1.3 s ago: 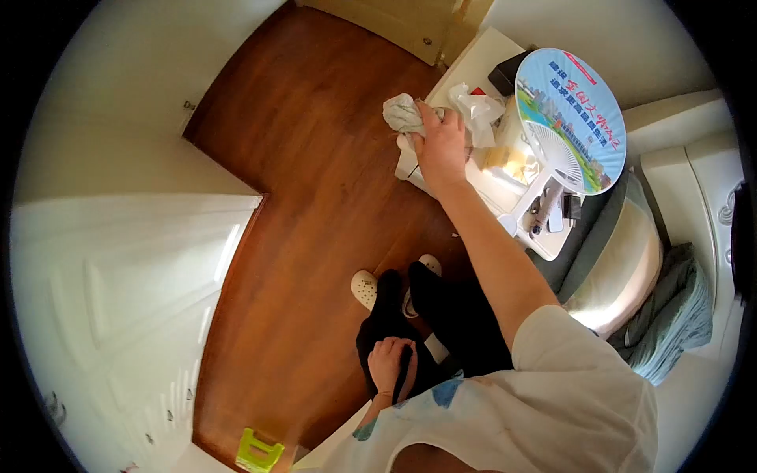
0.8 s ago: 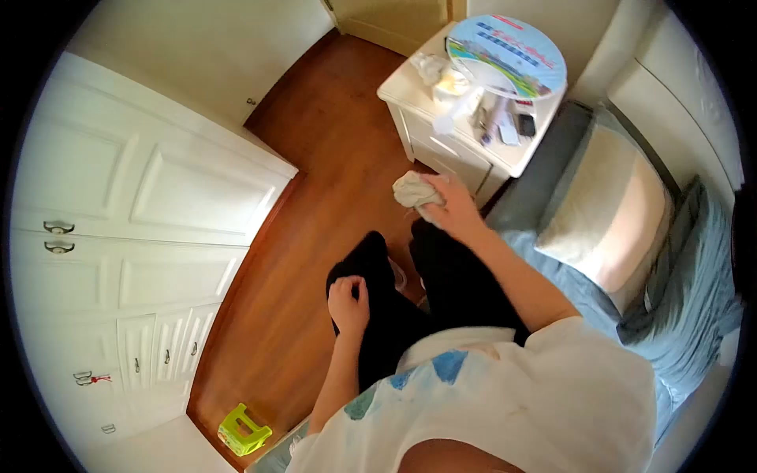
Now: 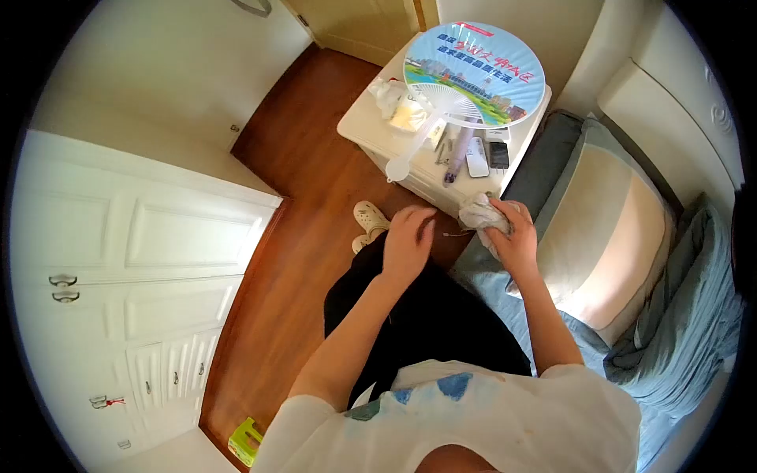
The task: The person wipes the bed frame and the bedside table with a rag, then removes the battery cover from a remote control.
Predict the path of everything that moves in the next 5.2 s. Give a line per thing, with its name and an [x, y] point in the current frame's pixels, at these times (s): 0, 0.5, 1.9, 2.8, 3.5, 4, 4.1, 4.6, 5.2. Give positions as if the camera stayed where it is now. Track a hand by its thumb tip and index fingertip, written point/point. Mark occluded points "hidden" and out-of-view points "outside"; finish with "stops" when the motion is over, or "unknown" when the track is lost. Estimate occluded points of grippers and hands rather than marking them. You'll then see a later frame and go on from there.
crumpled light grey rag: [483, 218] [490, 199] [523, 228] [466, 170] stops
white remote control with red face: hidden hidden hidden hidden hidden [511, 134] [512, 140] [525, 225] [375, 318]
left hand: [431, 224]/[433, 212] [458, 189]/[463, 173] [511, 187]/[521, 171] [456, 271]/[460, 256] [451, 276]/[450, 275] [448, 275]/[448, 274] [448, 276]/[447, 275] [452, 278]/[449, 272] [359, 309]/[373, 295]
right hand: [492, 229]/[493, 200] [496, 210]/[496, 179] [529, 230]/[534, 207] [497, 149]/[503, 139] [477, 132]/[502, 125] [506, 152]/[528, 143] [508, 164]/[529, 156] [542, 246]/[526, 253] [409, 349]/[405, 333]

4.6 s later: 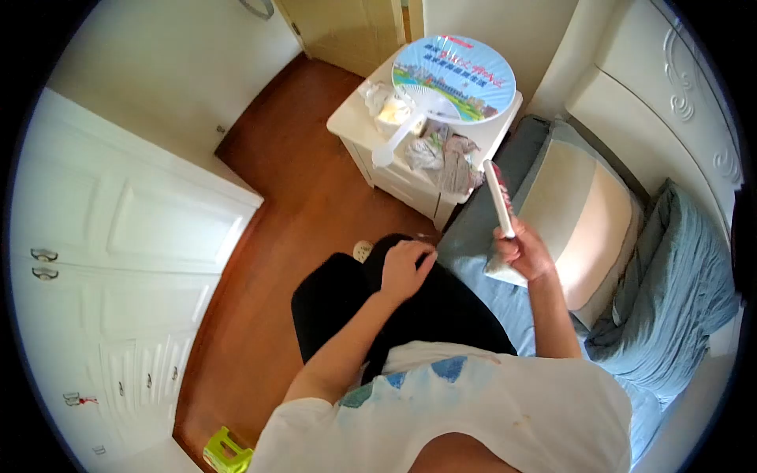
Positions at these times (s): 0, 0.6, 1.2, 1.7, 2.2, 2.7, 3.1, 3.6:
white remote control with red face: [499, 200] [362, 290] [355, 316] [351, 305] stops
small white battery cover: hidden [383, 311] [366, 337] [402, 309] hidden hidden hidden [393, 297]
left hand: [433, 255]/[430, 251] [347, 279]/[359, 268] [348, 298]/[355, 293] [338, 296]/[346, 288] [346, 296]/[352, 284] [347, 296]/[351, 282] [347, 294]/[353, 281] [339, 291]/[351, 281]
right hand: [516, 217]/[501, 226] [397, 315]/[391, 305] [377, 344]/[361, 333] [400, 305]/[394, 291] [373, 333]/[379, 323] [370, 328]/[377, 323] [375, 311]/[383, 311] [388, 298]/[386, 284]

